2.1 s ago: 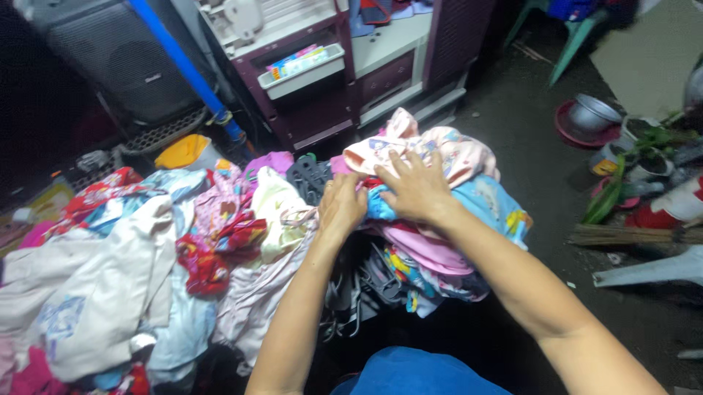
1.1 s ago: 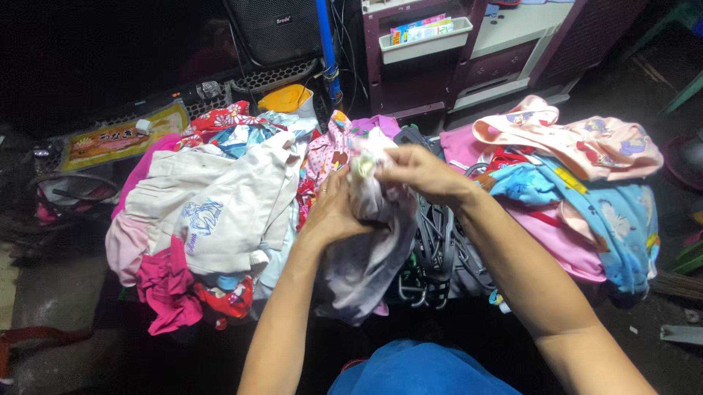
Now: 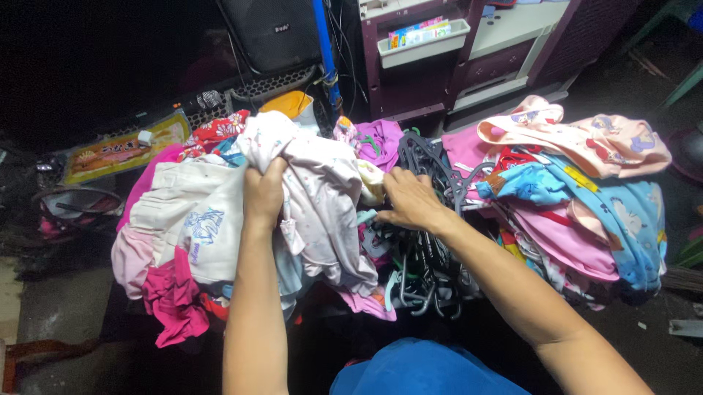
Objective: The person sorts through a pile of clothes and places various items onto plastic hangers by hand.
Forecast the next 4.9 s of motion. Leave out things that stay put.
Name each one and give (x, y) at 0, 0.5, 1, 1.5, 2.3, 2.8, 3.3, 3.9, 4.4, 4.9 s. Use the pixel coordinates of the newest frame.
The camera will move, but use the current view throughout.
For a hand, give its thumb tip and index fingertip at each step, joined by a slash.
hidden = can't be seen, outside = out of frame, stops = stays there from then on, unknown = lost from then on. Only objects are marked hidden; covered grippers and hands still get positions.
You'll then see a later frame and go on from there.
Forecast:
pale pink floral garment: (319, 197) (359, 244) (364, 251) stops
pale yellow printed garment: (370, 183) (372, 177) (396, 184) (396, 184) (396, 184) (396, 184) (396, 184) (396, 184) (396, 184) (403, 167)
white garment with blue character print: (198, 214) (198, 214) (214, 211) (231, 200) (316, 103) (363, 80) (518, 127) (560, 211) (579, 198) (575, 158)
bunch of pink, red and blue small clothes: (174, 291) (174, 291) (174, 291) (183, 287) (236, 288) (142, 228) (452, 32) (498, 205) (502, 176) (502, 176)
left hand: (284, 162)/(287, 155) (383, 220)/(368, 188) (266, 218)/(256, 207) (161, 261)/(125, 258) (231, 266)/(228, 236) (63, 205)/(87, 175) (531, 57)/(540, 36) (509, 175)/(505, 181) (473, 184)/(469, 174) (352, 230)/(334, 217)
right hand: (380, 224)/(385, 189) (368, 177)/(369, 150) (274, 242)/(253, 175) (209, 275)/(199, 216) (380, 19)/(350, 18) outside (546, 103)/outside (561, 199)/(566, 139) (526, 189)/(535, 132) (380, 219)/(370, 177)

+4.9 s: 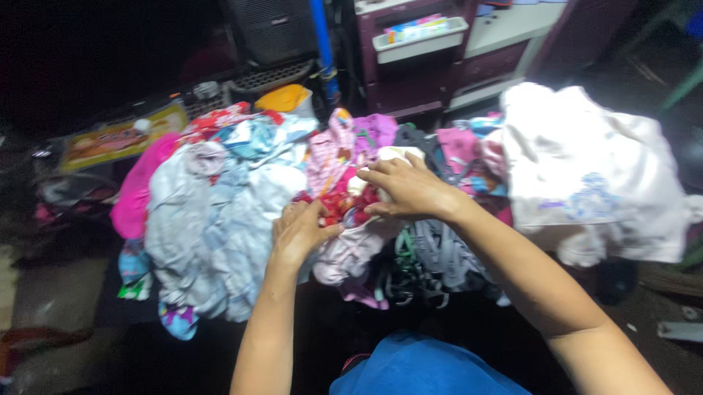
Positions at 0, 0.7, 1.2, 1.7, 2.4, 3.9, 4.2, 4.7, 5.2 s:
pale yellow printed garment: (393, 165) (413, 176) (413, 176) (413, 176) (413, 176) (413, 176) (413, 176) (348, 191) (227, 149)
light blue, red floral and pink clothes bundle: (214, 208) (233, 221) (223, 215) (227, 205) (206, 202) (184, 219) (186, 220) (195, 227) (195, 227)
pink dotted and red patterned garment: (333, 187) (346, 170) (346, 170) (346, 170) (299, 175) (259, 176) (263, 179) (266, 182) hidden
left hand: (343, 225)/(325, 213) (251, 199)/(240, 197) (220, 189)/(197, 168) (160, 174)/(141, 175) (149, 224)/(147, 231) (127, 206)/(148, 201) (172, 190)/(101, 165) (309, 236)/(280, 161) (266, 196)/(242, 151)
right hand: (370, 214)/(360, 173) (281, 210)/(294, 173) (230, 202)/(229, 131) (236, 181)/(238, 157) (179, 166)/(184, 141) (155, 197)/(161, 174) (186, 197)/(193, 152) (312, 187)/(302, 169) (159, 88)/(136, 73)

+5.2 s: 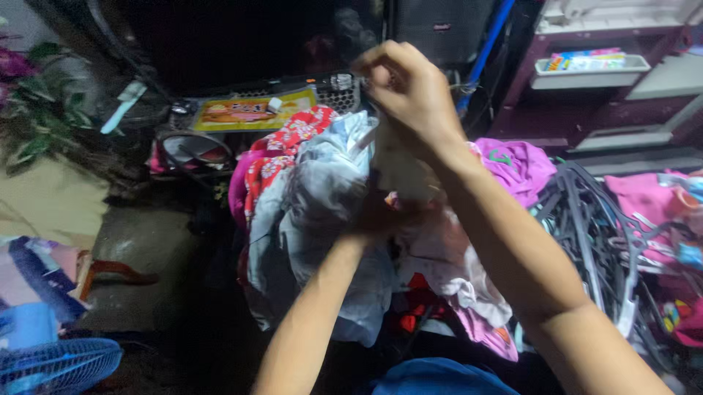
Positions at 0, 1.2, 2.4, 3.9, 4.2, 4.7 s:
pale pink floral garment: (445, 263) (444, 249) (336, 208) (313, 205) stops
pale yellow printed garment: (401, 159) (253, 195) stops
pink dotted and red patterned garment: hidden (438, 180) (438, 194) (438, 194) (438, 194) (427, 205)
left hand: (419, 214)/(403, 160) (402, 212)/(413, 187) (355, 186)/(351, 163) (586, 239)/(574, 230) (515, 218)/(513, 205) (391, 224)/(401, 205)
right hand: (377, 87)/(365, 68) (455, 200)/(461, 180) (400, 177)/(391, 169) (561, 336)/(552, 325) (548, 286)/(541, 278) (450, 273)/(437, 247)

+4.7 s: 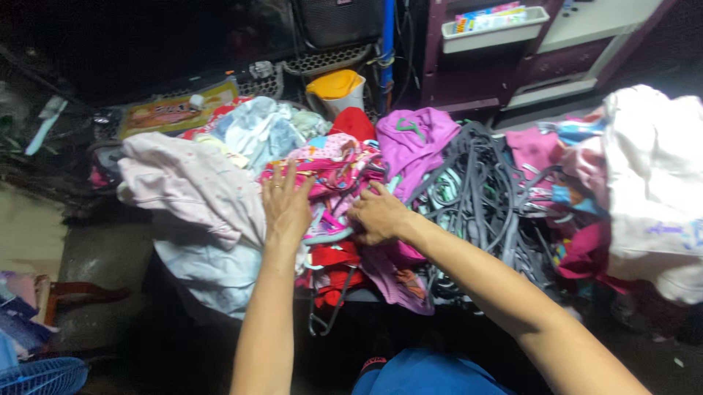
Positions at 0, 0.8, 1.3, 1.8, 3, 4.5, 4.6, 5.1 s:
pink dotted and red patterned garment: (324, 173) (308, 158) stops
pink cartoon print garment: (330, 219) (347, 195) (352, 194) (349, 195) (350, 188) (331, 163) (339, 161) (353, 120)
light blue plastic hanger: (330, 235) (348, 167) (356, 158) (359, 154) (352, 120) (377, 56) (392, 39) (478, 59)
left hand: (305, 197)/(313, 177) (345, 184)/(344, 187) (340, 172)/(343, 170) (334, 168)/(342, 171) (351, 151)/(351, 147) (310, 189)/(316, 170) (316, 201)/(318, 173) (301, 114)/(300, 77)
right hand: (363, 236)/(350, 214) (380, 167)/(373, 152) (375, 169)/(378, 143) (387, 168)/(387, 156) (385, 159)/(387, 152) (426, 8)/(404, 38) outside/(429, 17) outside/(522, 31)

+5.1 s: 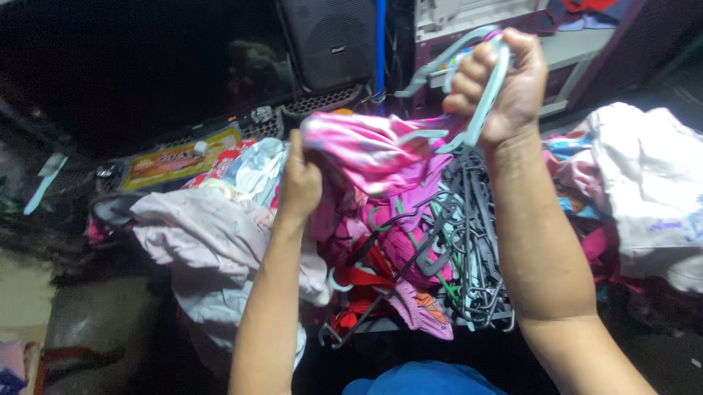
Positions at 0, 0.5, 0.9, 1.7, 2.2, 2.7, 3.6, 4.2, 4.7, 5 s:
pink cartoon print garment: (362, 159) (375, 170) (368, 201) (375, 211) (372, 217) (396, 214) (365, 219) (365, 218) (364, 222) (385, 214)
light blue plastic hanger: (472, 99) (493, 146) (503, 174) (507, 187) (519, 188) (527, 166) (525, 194) (522, 215) (539, 232) (549, 232)
left hand: (310, 158)/(308, 125) (335, 151)/(322, 121) (447, 234)/(429, 209) (404, 209)/(395, 215) (427, 185)/(399, 160) (381, 168)/(375, 164) (458, 192)/(422, 151) (476, 215)/(472, 200) (417, 209)/(392, 173) (376, 185)/(371, 174)
right hand: (517, 26)/(506, 74) (498, 115)/(487, 127) (520, 155)/(496, 162) (533, 169)/(512, 170) (529, 167)/(502, 161) (503, 174)/(495, 163) (475, 195)/(475, 196) (480, 180)/(473, 154) (544, 151)/(538, 141) (555, 152)/(549, 143)

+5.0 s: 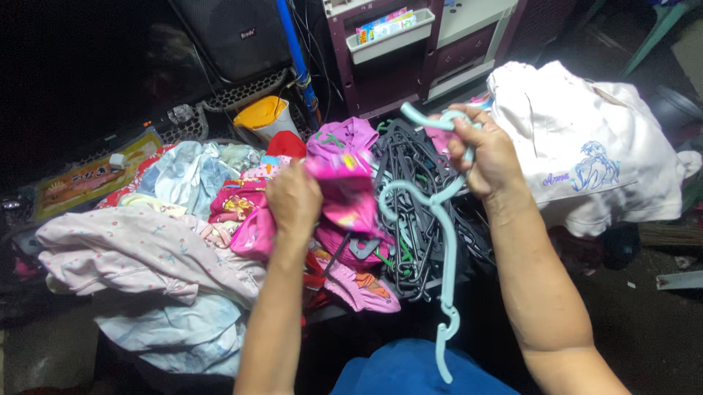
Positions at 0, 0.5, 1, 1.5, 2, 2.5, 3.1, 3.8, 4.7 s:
pink cartoon print garment: (324, 200) (412, 67) (572, 173) (577, 142) stops
light blue plastic hanger: (437, 203) (507, 184) (674, 172) (530, 164) (413, 198) (366, 205) stops
black plastic hanger: (338, 252) (338, 252) (338, 252) (338, 252) (338, 252) (320, 246) (316, 238) (295, 223) (320, 208)
red strappy garment: (315, 280) (315, 280) (315, 280) (315, 280) (315, 280) (315, 280) (315, 280) (288, 254) (300, 243)
left hand: (303, 173)/(297, 162) (366, 10)/outside (567, 91)/(552, 56) (435, 127)/(441, 107) (321, 192)/(317, 176) (281, 202)/(284, 190) (311, 201)/(303, 198) (274, 214)/(272, 190) (297, 175)/(295, 178)
right hand: (459, 117)/(455, 108) (509, 65)/(498, 64) outside (552, 68)/(549, 60) (414, 133)/(415, 116) (330, 211)/(332, 196) (328, 192)/(333, 183) (310, 178)/(322, 162) (343, 154)/(358, 144)

